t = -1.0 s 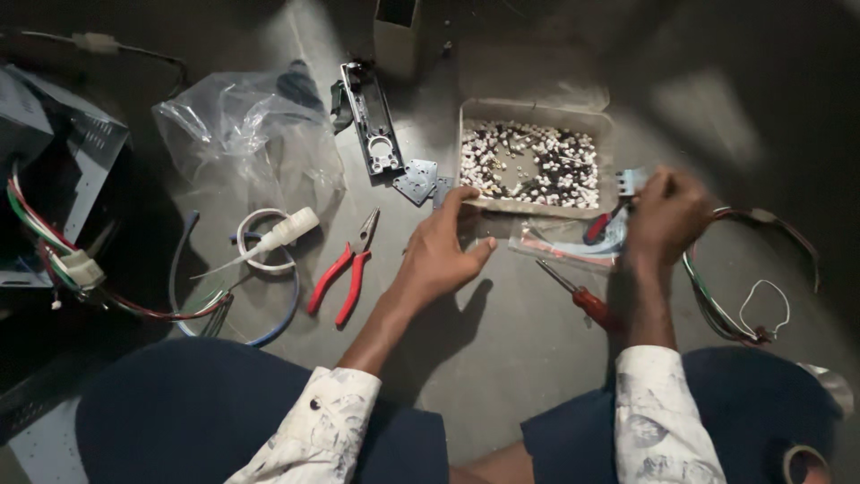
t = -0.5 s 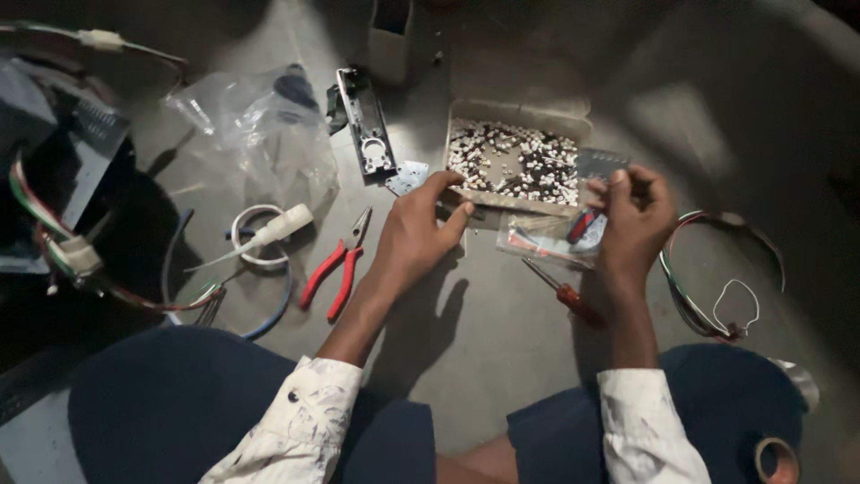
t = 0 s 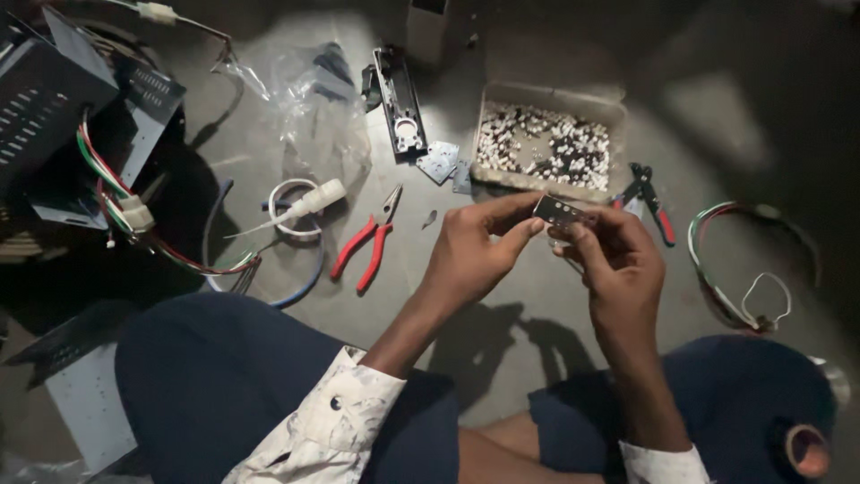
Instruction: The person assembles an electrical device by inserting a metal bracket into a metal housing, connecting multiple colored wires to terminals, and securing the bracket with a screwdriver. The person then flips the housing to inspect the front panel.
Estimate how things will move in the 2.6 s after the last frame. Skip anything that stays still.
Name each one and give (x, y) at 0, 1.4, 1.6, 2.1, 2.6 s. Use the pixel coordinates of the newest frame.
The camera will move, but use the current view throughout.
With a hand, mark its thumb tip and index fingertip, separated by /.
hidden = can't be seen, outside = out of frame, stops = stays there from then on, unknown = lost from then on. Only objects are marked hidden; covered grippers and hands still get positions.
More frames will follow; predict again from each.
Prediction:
small metal bracket: (559, 214) (532, 241) (533, 246) (568, 255) (622, 241)
grey U-shaped vented metal housing: (83, 384) (83, 384) (97, 390) outside (486, 319)
left hand: (538, 223)/(538, 190) (129, 468)/(88, 443) (144, 466)/(139, 446) outside (510, 424)/(523, 393)
right hand: (581, 227)/(580, 211) (536, 252)/(538, 246) (533, 256)/(540, 240) (578, 251)/(569, 223) (640, 249)/(628, 219)

